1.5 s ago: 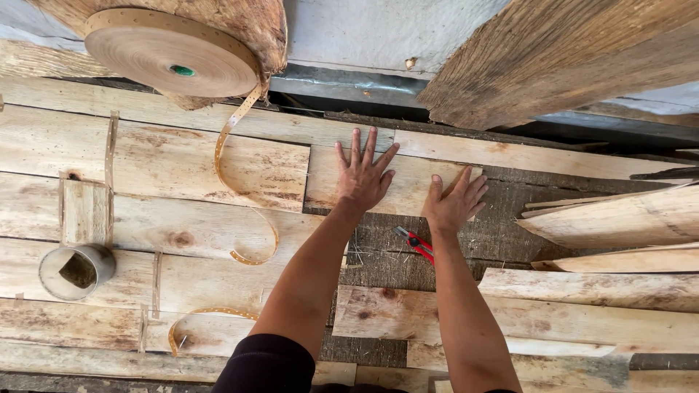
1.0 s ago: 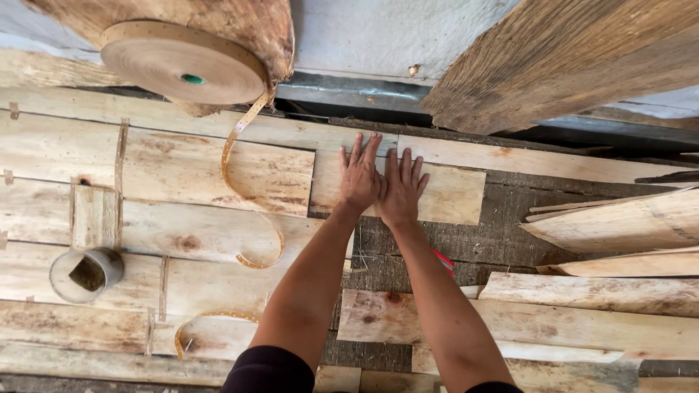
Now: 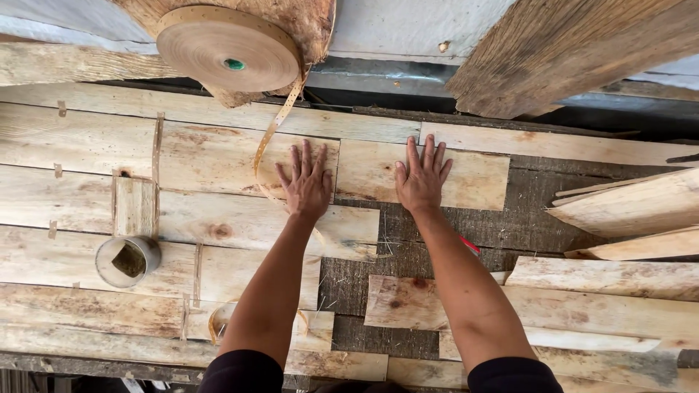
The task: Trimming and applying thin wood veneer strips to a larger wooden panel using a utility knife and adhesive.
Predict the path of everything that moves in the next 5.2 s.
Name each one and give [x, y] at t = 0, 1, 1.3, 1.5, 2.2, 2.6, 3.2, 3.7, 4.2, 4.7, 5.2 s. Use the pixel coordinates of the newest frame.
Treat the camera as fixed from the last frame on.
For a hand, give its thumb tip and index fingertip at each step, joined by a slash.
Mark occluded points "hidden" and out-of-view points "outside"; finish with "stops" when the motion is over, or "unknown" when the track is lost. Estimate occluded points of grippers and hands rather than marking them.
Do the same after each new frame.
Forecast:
red utility knife: [470, 245] [443, 226] [441, 231] [429, 231] [335, 188] [325, 184] [330, 184] [329, 170] [328, 166] [327, 163] [320, 184]
left hand: [327, 169]/[324, 143] [354, 180]/[320, 140] [338, 171]/[318, 142] [319, 173]/[319, 141] [316, 173]/[315, 147] [318, 175]/[326, 164] stops
right hand: [396, 163]/[410, 137] [440, 230]/[446, 217] [434, 240]/[445, 230] [417, 223]/[427, 219] [332, 203]/[347, 173] [322, 201]/[339, 171] [325, 205]/[342, 174] [326, 188]/[343, 155] [324, 183]/[343, 150] [324, 180]/[342, 146] [318, 198]/[333, 167]

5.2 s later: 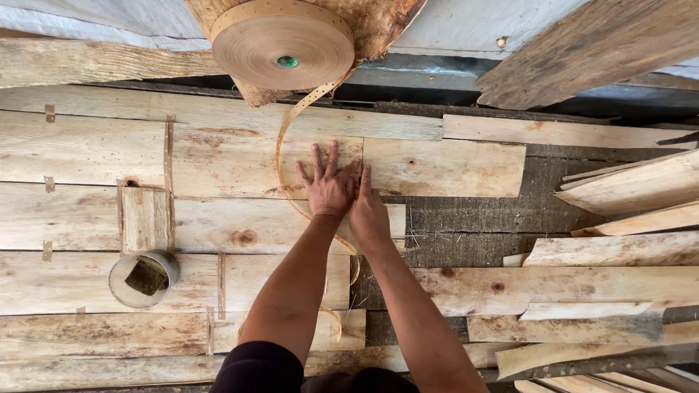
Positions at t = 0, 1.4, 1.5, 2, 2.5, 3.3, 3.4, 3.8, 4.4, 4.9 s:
red utility knife: [362, 181] [365, 213] [371, 217] [363, 157] [386, 202] [383, 240] stops
left hand: [353, 173]/[358, 164] [347, 174]/[355, 163] [346, 174]/[353, 160] [341, 171]/[341, 154] [340, 172]/[340, 153] [341, 166]/[337, 145] [341, 164]/[337, 145] [341, 166]/[332, 138] [375, 152]/[362, 125] [379, 149]/[363, 124]
right hand: [357, 196]/[372, 164] [366, 232]/[375, 199] [368, 231]/[378, 203] [357, 167]/[367, 163] [375, 212]/[380, 210] [388, 158]/[404, 132] [387, 160]/[402, 135] [385, 161]/[399, 136] [420, 140]/[445, 117] [430, 142]/[452, 119]

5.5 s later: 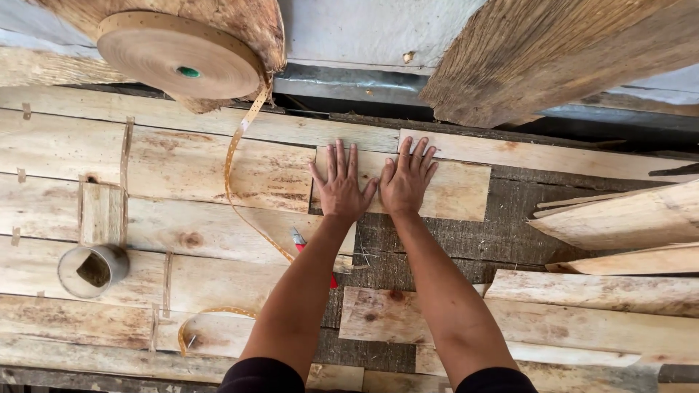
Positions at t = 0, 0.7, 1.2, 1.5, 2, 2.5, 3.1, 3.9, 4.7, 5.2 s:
left hand: [375, 177]/[352, 143] [373, 177]/[347, 140] [372, 178]/[348, 142] [372, 178]/[347, 142] [370, 175]/[346, 140] [370, 175]/[345, 141] [367, 172]/[342, 141] [345, 231]/[340, 218] [267, 292]/[262, 296] [239, 318]/[235, 317]
right hand: [388, 160]/[411, 137] [385, 165]/[402, 144] [384, 159]/[401, 129] [383, 161]/[402, 133] [379, 163]/[403, 135] [377, 163]/[399, 138] [377, 169]/[396, 144] [381, 233]/[384, 223] [320, 297]/[319, 288] [297, 322]/[297, 313]

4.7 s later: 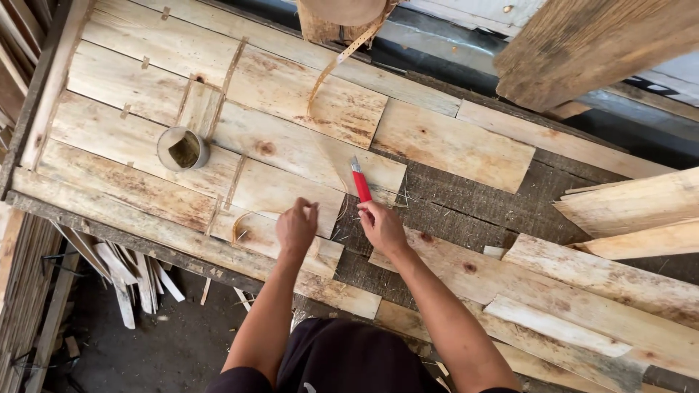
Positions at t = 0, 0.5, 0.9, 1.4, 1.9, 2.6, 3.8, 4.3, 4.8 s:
clear plastic cup with sponge: [182, 150] [182, 150] [182, 150] [182, 150] [188, 154] [273, 188] stops
curled length of brown paper tape: [260, 213] [258, 215] [255, 192] [179, 176] [181, 177] [274, 204] [264, 199] [244, 214] [223, 229]
left hand: [315, 205]/[309, 209] [287, 220]/[284, 220] [256, 198]/[252, 199] [186, 186]/[188, 190] [188, 187]/[191, 192] [276, 202]/[276, 210] [265, 202]/[259, 208] [252, 236]/[248, 247] [229, 194]/[206, 162]
right hand: [359, 213]/[360, 208] [339, 224]/[340, 218] [295, 202]/[297, 196] [206, 172]/[199, 151] [203, 175]/[205, 165] [282, 195]/[288, 197] [273, 187]/[305, 180] [279, 184]/[309, 182] [278, 184]/[310, 178]

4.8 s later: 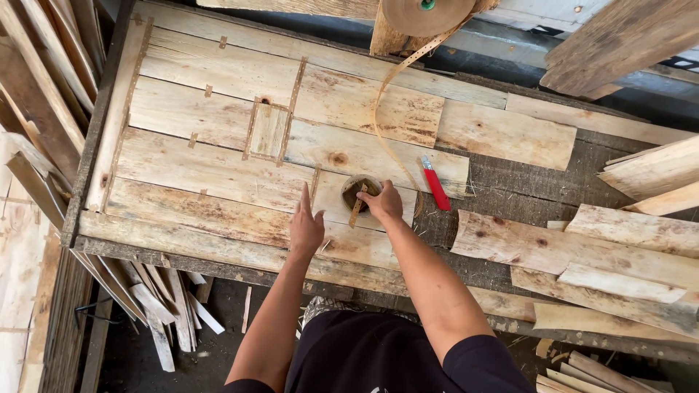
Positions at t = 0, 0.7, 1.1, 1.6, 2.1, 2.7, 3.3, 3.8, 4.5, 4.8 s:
short piece of brown paper tape: [357, 207] [355, 215] [357, 213] [396, 208] [470, 207] [504, 181] [503, 164] stops
left hand: [321, 209]/[301, 182] [351, 234]/[345, 245] [352, 225]/[350, 238] [391, 226]/[386, 234] [466, 232]/[459, 239] [508, 226]/[491, 232] [491, 141]/[487, 121] [495, 136]/[490, 115] stops
right hand: [356, 194]/[381, 185] [356, 195]/[380, 186] [383, 177]/[388, 186] [407, 196]/[404, 199] [480, 186]/[476, 189] [526, 168]/[525, 170] [514, 144]/[517, 141] [507, 140]/[508, 139] stops

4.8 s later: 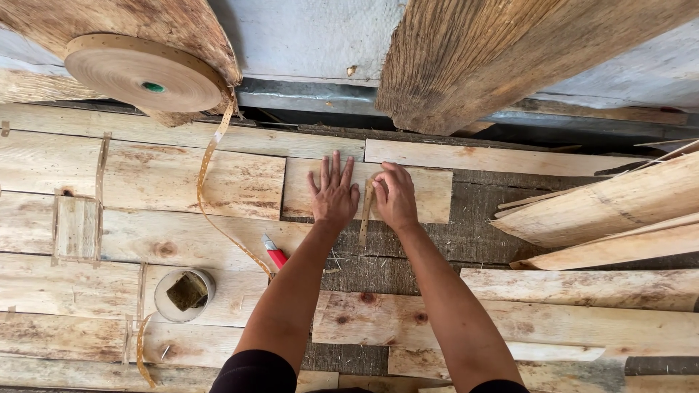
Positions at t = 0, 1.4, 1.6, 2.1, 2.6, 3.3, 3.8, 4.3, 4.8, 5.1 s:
short piece of brown paper tape: [366, 213] [366, 199] [365, 199] [365, 199] [366, 198] [366, 199] [365, 198] [365, 196] [366, 187] [366, 182]
left hand: [354, 184]/[351, 155] [356, 184]/[352, 155] [355, 185]/[352, 155] [356, 215]/[360, 167] [355, 227]/[361, 170] [351, 196]/[358, 170] [356, 182]/[361, 152] [356, 181]/[365, 155] stops
right hand: [373, 183]/[376, 181] [372, 168]/[375, 167] [372, 168]/[376, 167] [373, 168]/[376, 165] [373, 167]/[377, 167] [374, 166]/[377, 167] [372, 167]/[376, 167] [372, 166]/[376, 164] [371, 157]/[375, 154] [371, 152]/[376, 149]

